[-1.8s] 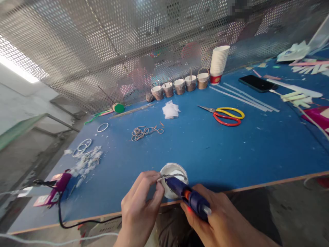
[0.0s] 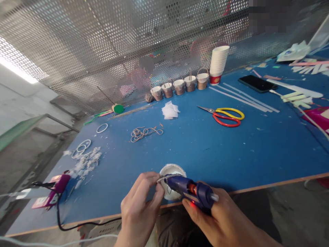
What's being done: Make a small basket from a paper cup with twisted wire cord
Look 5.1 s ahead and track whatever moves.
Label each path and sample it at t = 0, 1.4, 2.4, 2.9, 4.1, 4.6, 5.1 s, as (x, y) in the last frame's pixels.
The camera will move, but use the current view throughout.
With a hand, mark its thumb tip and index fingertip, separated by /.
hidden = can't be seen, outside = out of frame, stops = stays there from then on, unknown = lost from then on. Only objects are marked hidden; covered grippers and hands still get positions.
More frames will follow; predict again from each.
blue hot glue gun: (191, 191) (199, 195) (189, 193) (188, 191) (189, 190) (186, 192) (186, 193)
right hand: (192, 201)/(185, 205) (198, 206)/(194, 210) (189, 205)/(185, 208) (188, 201)/(186, 205) (191, 204)/(188, 208) (188, 203)/(188, 211) (186, 206)/(183, 209)

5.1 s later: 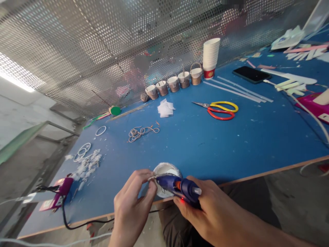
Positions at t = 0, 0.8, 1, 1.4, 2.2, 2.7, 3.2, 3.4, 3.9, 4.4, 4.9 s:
paper cup basket with cord handle: (167, 179) (165, 178) (165, 178) (163, 171) (159, 146) (161, 142) (163, 148) (163, 149) (164, 148) (163, 151) (164, 151)
blue hot glue gun: (179, 187) (192, 183) (207, 178) (223, 129) (184, 126) (187, 116) stops
left hand: (150, 180)/(155, 181) (150, 179)/(155, 180) (149, 178)/(153, 180) (148, 170)/(151, 170) (147, 138)/(150, 140) (149, 136)/(153, 136) (151, 141)/(156, 141) (153, 140)/(158, 139) stops
right hand: (180, 199)/(177, 202) (191, 198)/(190, 212) (202, 192)/(200, 205) (208, 137)/(206, 148) (187, 129)/(185, 126) (188, 120)/(192, 118) (158, 131)/(150, 130) (157, 135)/(149, 137) (159, 138)/(156, 136) (155, 139)/(152, 142) (156, 136)/(153, 139)

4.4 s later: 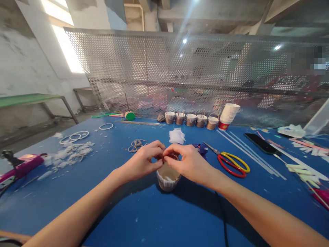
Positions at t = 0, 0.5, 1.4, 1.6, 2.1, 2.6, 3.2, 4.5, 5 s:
paper cup basket with cord handle: (168, 177) (169, 177) (169, 177) (169, 177) (168, 178) (167, 179) (168, 173) (169, 188) (170, 189)
left hand: (162, 159)/(166, 163) (162, 158)/(167, 163) (159, 166)/(168, 162) (161, 164)/(165, 162) (163, 162)/(166, 162) (161, 162)/(161, 165) (158, 164)/(159, 165) (156, 176)/(160, 178) (156, 177)/(163, 176)

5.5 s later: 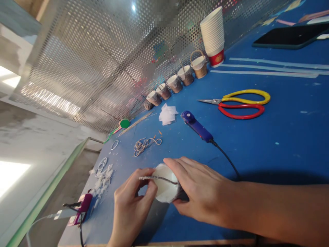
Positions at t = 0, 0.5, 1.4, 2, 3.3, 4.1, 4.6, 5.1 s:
paper cup basket with cord handle: (167, 183) (167, 184) (167, 184) (168, 170) (173, 162) (176, 166) stops
left hand: (150, 180)/(155, 176) (150, 180)/(155, 178) (151, 181)/(156, 178) (163, 186)/(161, 153) (168, 175)/(158, 157) (169, 178)/(161, 160) (169, 179)/(161, 161) (170, 179)/(164, 161)
right hand: (176, 195)/(165, 176) (177, 196)/(166, 176) (178, 196)/(164, 175) (179, 189)/(160, 150) (178, 156)/(173, 145) (180, 153)/(179, 152) (181, 155)/(178, 154) (180, 154)/(178, 155)

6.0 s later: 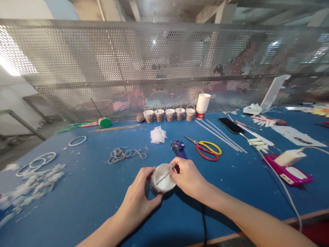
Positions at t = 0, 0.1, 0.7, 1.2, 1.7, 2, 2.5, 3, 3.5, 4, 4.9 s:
paper cup basket with cord handle: (163, 179) (163, 180) (155, 171) (153, 173) (154, 174) (156, 173) (154, 165) (154, 165) (154, 166) (155, 168) (154, 170)
left hand: (156, 191)/(157, 172) (155, 191)/(157, 171) (152, 183)/(152, 165) (143, 186)/(154, 164) (145, 184)/(153, 165) (154, 187)/(153, 164) (157, 176)/(150, 160) (139, 170)/(142, 153) (146, 178)/(148, 158) (149, 175)/(149, 162) (146, 156)/(153, 157)
right hand: (173, 170)/(169, 171) (173, 170)/(168, 171) (166, 176)/(162, 166) (166, 181)/(161, 170) (168, 177)/(162, 170) (171, 174)/(164, 164) (170, 166)/(165, 155) (174, 152)/(169, 147) (159, 164)/(156, 150) (161, 161)/(157, 151) (160, 156)/(153, 155)

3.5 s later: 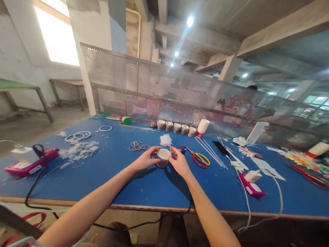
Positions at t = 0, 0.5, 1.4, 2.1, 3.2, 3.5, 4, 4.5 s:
left hand: (161, 161)/(163, 150) (163, 160)/(162, 153) (164, 148)/(167, 150) (165, 149)/(167, 153) (165, 150)/(165, 152) (166, 150)/(166, 153) (157, 161)/(160, 149) (165, 167)/(164, 156)
right hand: (169, 156)/(168, 147) (171, 154)/(169, 148) (172, 150)/(167, 149) (172, 151)/(167, 151) (173, 152)/(169, 151) (173, 151)/(169, 151) (171, 157)/(168, 153) (166, 167)/(162, 158)

